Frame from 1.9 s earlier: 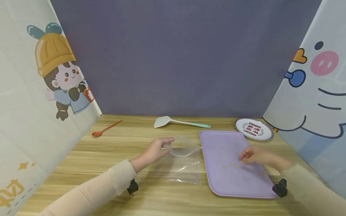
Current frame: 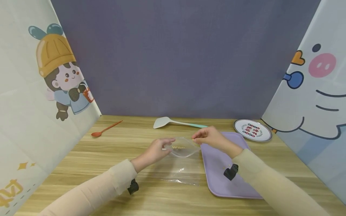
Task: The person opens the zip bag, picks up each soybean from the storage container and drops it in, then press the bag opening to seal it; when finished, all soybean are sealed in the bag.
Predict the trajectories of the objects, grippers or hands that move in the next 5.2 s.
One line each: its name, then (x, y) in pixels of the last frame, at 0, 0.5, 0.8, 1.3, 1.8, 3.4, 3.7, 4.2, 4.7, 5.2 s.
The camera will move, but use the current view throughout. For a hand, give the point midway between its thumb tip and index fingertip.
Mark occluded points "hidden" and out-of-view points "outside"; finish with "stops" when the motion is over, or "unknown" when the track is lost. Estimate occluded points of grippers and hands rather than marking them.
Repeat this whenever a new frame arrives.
soybean: (261, 174) (261, 174) (261, 174) (261, 174) (261, 174) (260, 174) (259, 166) (240, 149) (208, 138) (189, 138)
right hand: (195, 141) (188, 141) (192, 141) (218, 140) (242, 150) (263, 177) (263, 169) (243, 150) (211, 140) (191, 140)

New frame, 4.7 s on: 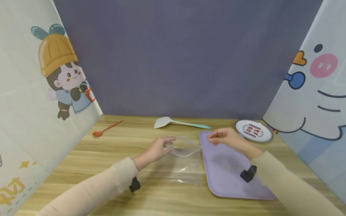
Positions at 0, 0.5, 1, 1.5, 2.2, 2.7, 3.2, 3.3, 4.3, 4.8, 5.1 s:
soybean: (209, 139) (190, 138) hidden hidden hidden hidden hidden hidden hidden hidden hidden
soybean: (236, 167) (236, 167) (236, 167) (236, 167) (236, 167) (235, 167) (233, 153) (230, 149) (186, 139) hidden hidden
right hand: (211, 140) (192, 140) (203, 138) (225, 145) (238, 166) (238, 169) (236, 156) (232, 151) (188, 140) (197, 139) (208, 140)

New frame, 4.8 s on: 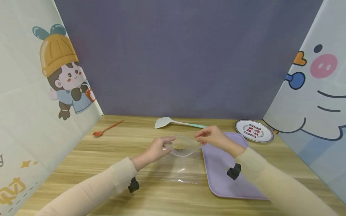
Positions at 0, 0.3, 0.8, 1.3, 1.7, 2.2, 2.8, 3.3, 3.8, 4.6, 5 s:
soybean: (230, 165) (230, 165) (230, 165) (230, 165) (230, 165) (229, 163) (217, 142) (191, 140) (188, 139) hidden hidden
right hand: (198, 139) (208, 140) (225, 147) (233, 164) (231, 167) (233, 167) (219, 144) (194, 140) (190, 140) (218, 149) (226, 164)

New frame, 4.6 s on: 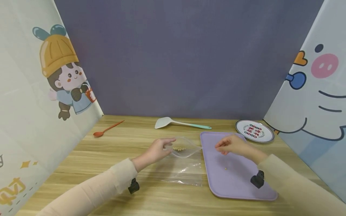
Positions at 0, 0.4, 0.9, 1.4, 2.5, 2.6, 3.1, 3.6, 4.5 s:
soybean: (226, 169) (226, 169) (225, 168) (218, 154) (190, 139) hidden hidden hidden hidden
left hand: (175, 146) (176, 146) (175, 146) (175, 146) (175, 145) (174, 145) (174, 144) (172, 139) (161, 136)
right hand: (218, 150) (226, 165) (227, 171) (220, 157) (192, 140) (194, 140) (202, 147) (202, 143) (199, 139)

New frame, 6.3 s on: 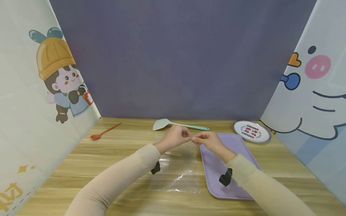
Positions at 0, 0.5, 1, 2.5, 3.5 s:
clear plastic zip bag: (175, 163) (175, 163) (175, 163) (174, 162) (165, 158)
left hand: (192, 140) (191, 140) (184, 138) (155, 138) (150, 132)
right hand: (194, 139) (194, 139) (195, 139) (195, 138) (184, 132)

